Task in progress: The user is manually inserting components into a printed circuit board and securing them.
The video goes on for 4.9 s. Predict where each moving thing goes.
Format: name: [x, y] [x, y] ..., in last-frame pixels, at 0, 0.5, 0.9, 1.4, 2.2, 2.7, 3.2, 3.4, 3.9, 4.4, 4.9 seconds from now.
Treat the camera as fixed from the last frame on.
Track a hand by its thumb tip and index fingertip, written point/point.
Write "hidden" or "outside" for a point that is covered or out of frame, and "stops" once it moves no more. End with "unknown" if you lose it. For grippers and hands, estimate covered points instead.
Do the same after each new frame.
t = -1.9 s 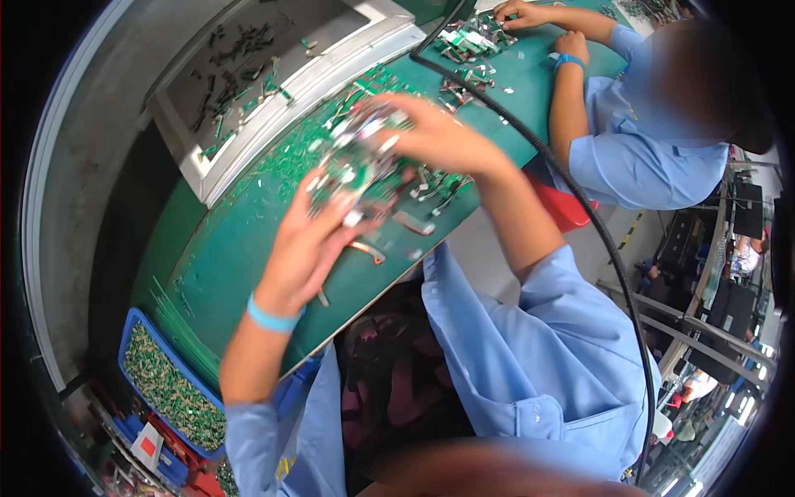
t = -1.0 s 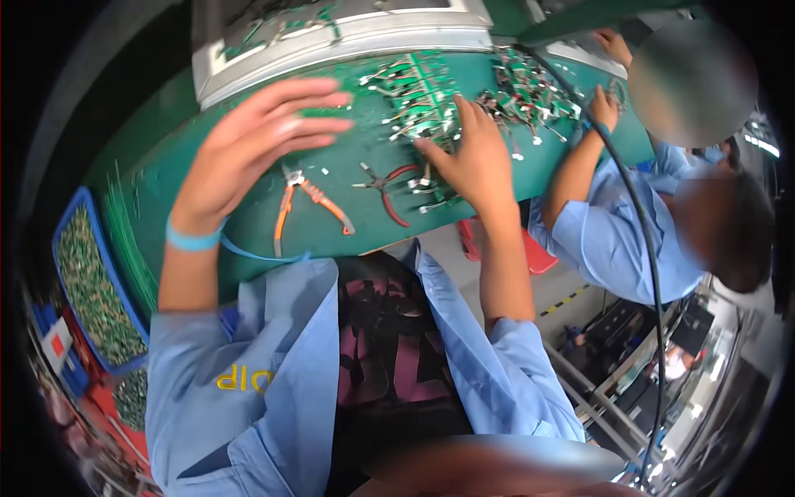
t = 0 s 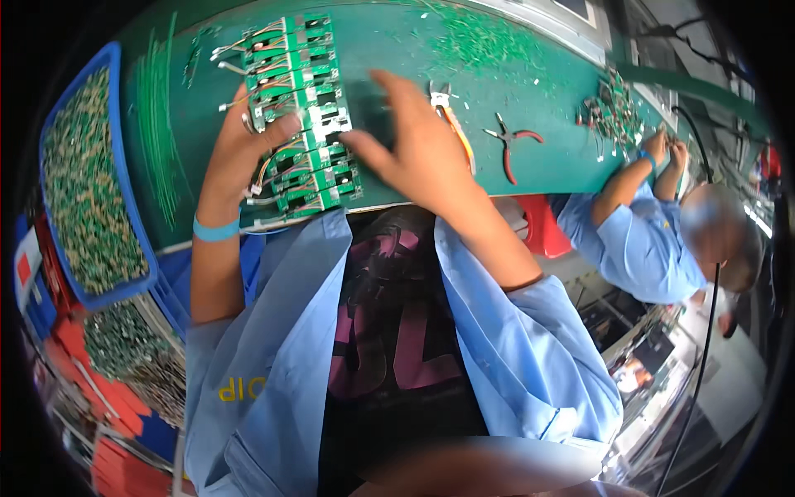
green circuit board panel with wires: [299, 114] [358, 115] [359, 108] stops
small red-handled pliers: [512, 143] [515, 145] [464, 73] [433, 47] [430, 43] [441, 78] [423, 79] [433, 115] [417, 113] [418, 157] [419, 187]
left hand: [289, 114]/[290, 76] [309, 115]/[307, 69] [378, 92]/[377, 42] [394, 75]/[392, 38] [377, 69]/[387, 42] [371, 57]/[381, 32] [373, 65]/[382, 37] [376, 88]/[382, 49] [390, 170]/[384, 103] [384, 205]/[387, 137] [381, 205]/[386, 143]
right hand: [344, 151]/[368, 80] [518, 167]/[528, 131] [474, 80]/[473, 86] [441, 52]/[449, 69] [435, 48]/[455, 71] [445, 75]/[464, 101] [436, 82]/[457, 103] [443, 122]/[453, 136] [425, 121]/[446, 135] [425, 166]/[437, 174] [429, 194]/[440, 202]

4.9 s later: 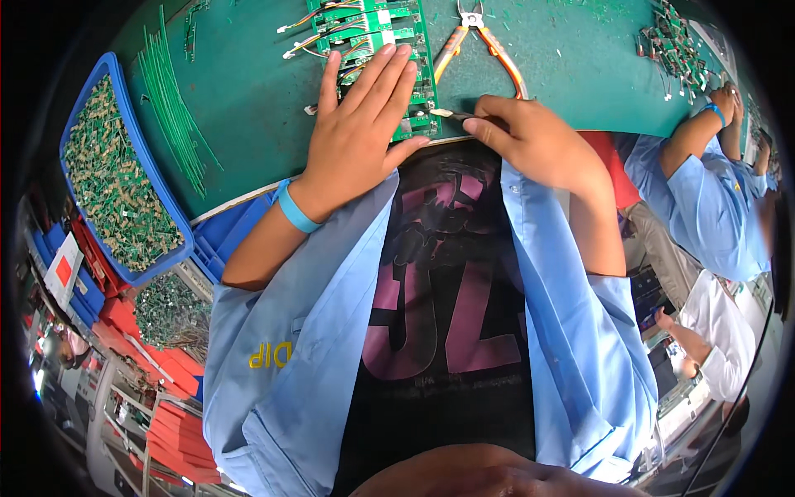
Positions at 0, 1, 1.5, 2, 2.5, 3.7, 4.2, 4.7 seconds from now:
small red-handled pliers: [461, 117] [580, 61] stops
thin green circuit board edge strip: hidden hidden hidden [423, 31] [423, 31] [423, 31] [428, 37] [455, 13]
left hand: [422, 141]/[415, 71] [389, 89]/[386, 24] [406, 88]/[395, 28] [409, 88]/[398, 27] [411, 85]/[398, 25] [398, 30]/outside unknown
right hand: [473, 124]/[489, 134] [491, 36]/[513, 27] [426, 34]/[426, 45] [427, 40]/[441, 64] [417, 36]/[434, 54] outside outside outside

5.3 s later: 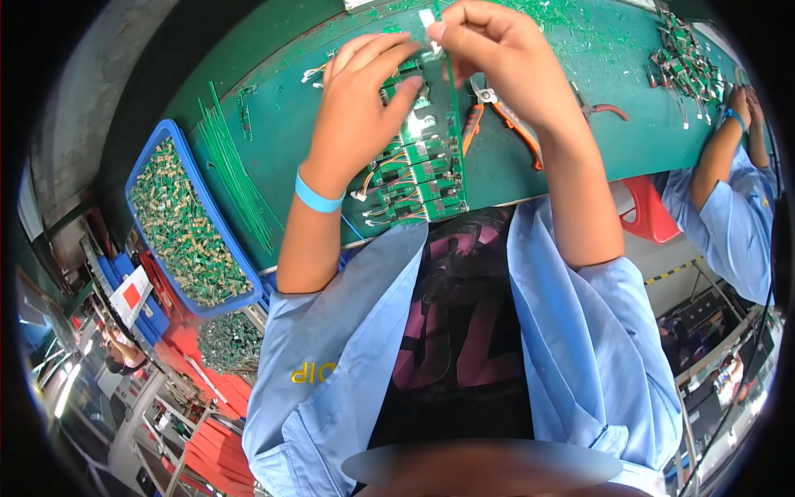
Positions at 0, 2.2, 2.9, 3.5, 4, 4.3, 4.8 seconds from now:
thin green circuit board edge strip: [457, 114] [226, 176] hidden hidden hidden hidden hidden
left hand: [417, 83]/[419, 64] [207, 178]/[188, 169] [450, 212]/[440, 154] [445, 186]/[440, 143] [448, 212]/[444, 155] [439, 205]/[427, 145] [442, 189]/[432, 124]
right hand: [428, 31]/[423, 43] [426, 84]/[465, 88] [467, 198]/[482, 204] [476, 191]/[481, 202] [497, 89]/[473, 83] [534, 110]/[542, 76] [599, 135]/[612, 95]

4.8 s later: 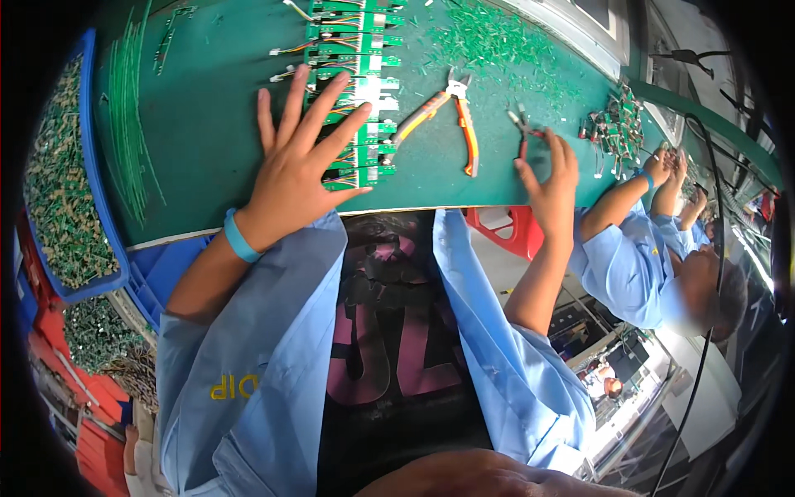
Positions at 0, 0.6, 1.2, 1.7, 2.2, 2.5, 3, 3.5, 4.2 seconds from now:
orange-handled cutters: [450, 109] [469, 113] [459, 40] [448, 33] [445, 66] [441, 78] [435, 73] [429, 115] [432, 164]
left hand: [350, 181]/[370, 111] [384, 49]/[386, 3] [384, 51]/[382, 12] [383, 53]/[385, 13] [381, 45]/[382, 19] [378, 44]/[379, 17] [379, 46]/[378, 17] [375, 67]/[377, 22] [389, 89]/[393, 43]
right hand: [516, 163]/[543, 133] [458, 150]/[498, 107] [477, 75]/[479, 34] [472, 58]/[467, 21] [473, 87]/[463, 46] [471, 97]/[464, 55] [464, 92]/[459, 52] [461, 126]/[449, 92] [468, 187]/[452, 144]

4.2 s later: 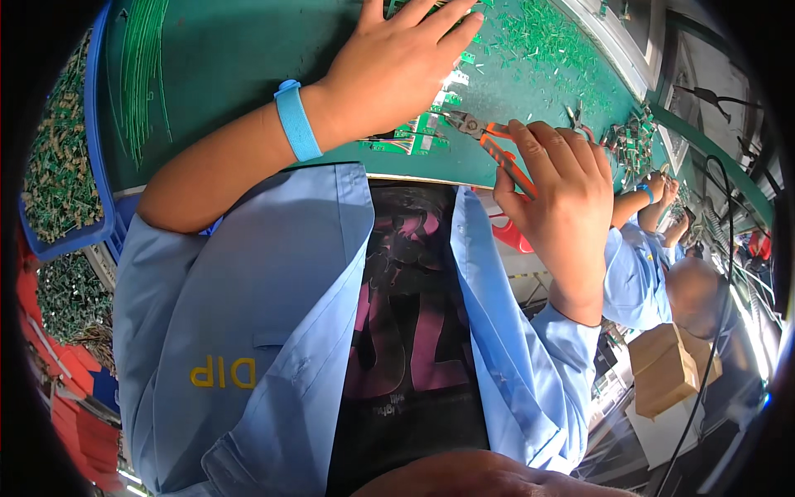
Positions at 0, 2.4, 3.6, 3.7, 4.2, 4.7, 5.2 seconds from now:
orange-handled cutters: [493, 140] [538, 133] [450, 176] [458, 173] [456, 161] [471, 142] [466, 129]
right hand: [516, 170]/[514, 126] [503, 171]/[509, 145] [446, 201]/[438, 183] [452, 197]/[443, 177] [453, 185]/[443, 167] [468, 160]/[455, 145] [469, 144]/[450, 132]

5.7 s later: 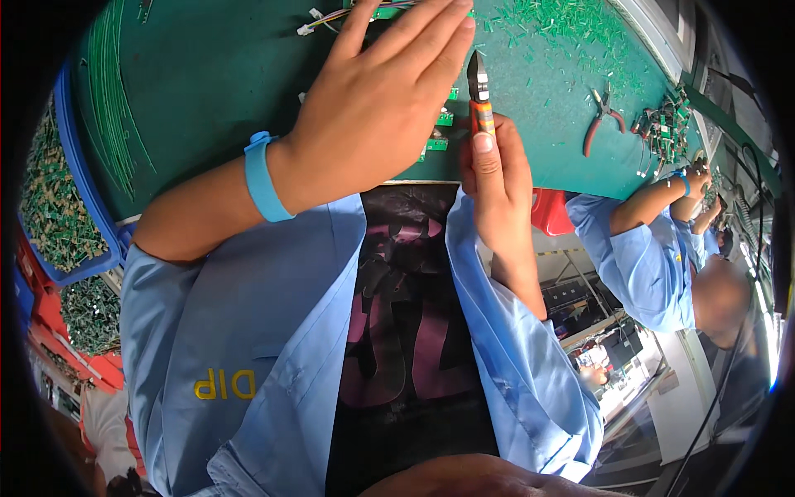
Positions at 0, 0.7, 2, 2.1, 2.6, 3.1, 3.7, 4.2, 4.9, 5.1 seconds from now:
green circuit board panel with wires: [416, 65] [416, 65] [416, 65] [416, 65] [416, 65] [416, 65] [416, 65] outside [350, 41] [366, 67]
orange-handled cutters: [482, 109] [488, 73] [496, 34] [495, 30] [532, 27] outside [588, 100] [583, 114] stops
left hand: [450, 56]/[473, 17] [442, 50]/[461, 17] [446, 36]/outside [445, 36]/outside [444, 33]/outside [442, 39]/outside outside [196, 21]/[199, 32] [341, 72]/[322, 6] [364, 117]/[349, 47]
right hand: [479, 134]/[464, 122] [487, 94]/[465, 84] [502, 43]/[474, 43] [499, 43]/[474, 44] [527, 27]/[499, 30] outside [575, 99]/[604, 97] [478, 121]/[512, 81] [430, 139]/[442, 110] [483, 110]/[507, 67]

